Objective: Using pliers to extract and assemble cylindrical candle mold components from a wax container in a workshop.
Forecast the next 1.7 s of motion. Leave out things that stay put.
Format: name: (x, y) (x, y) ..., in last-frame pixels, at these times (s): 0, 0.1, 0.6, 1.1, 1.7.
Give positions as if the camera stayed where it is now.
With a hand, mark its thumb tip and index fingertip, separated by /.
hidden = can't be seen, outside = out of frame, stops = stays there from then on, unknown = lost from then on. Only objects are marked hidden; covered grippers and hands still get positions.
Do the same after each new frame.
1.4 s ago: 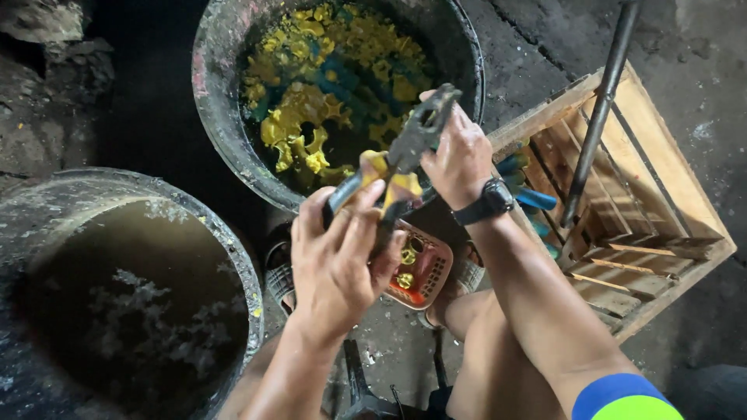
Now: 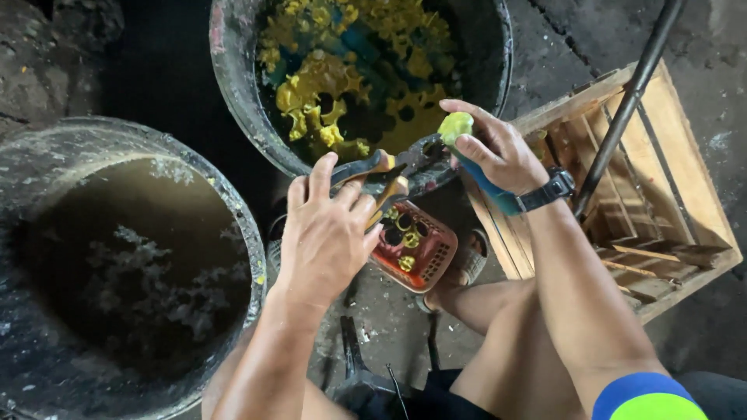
pliers with yellow and gray handles: (389, 173) (392, 175) (405, 176) (405, 185) (406, 187)
blue cylindrical candle mold with yellow wax tip: (481, 170) (483, 174) (497, 181) (498, 180) (500, 189)
left hand: (381, 227)/(365, 207) (382, 228)/(368, 207) (393, 235)/(381, 212) (391, 243)/(383, 217) (399, 227)/(387, 220)
right hand: (455, 136)/(445, 104) (455, 138)/(444, 108) (464, 139)/(452, 117) (463, 152)/(453, 131) (459, 163)/(448, 142)

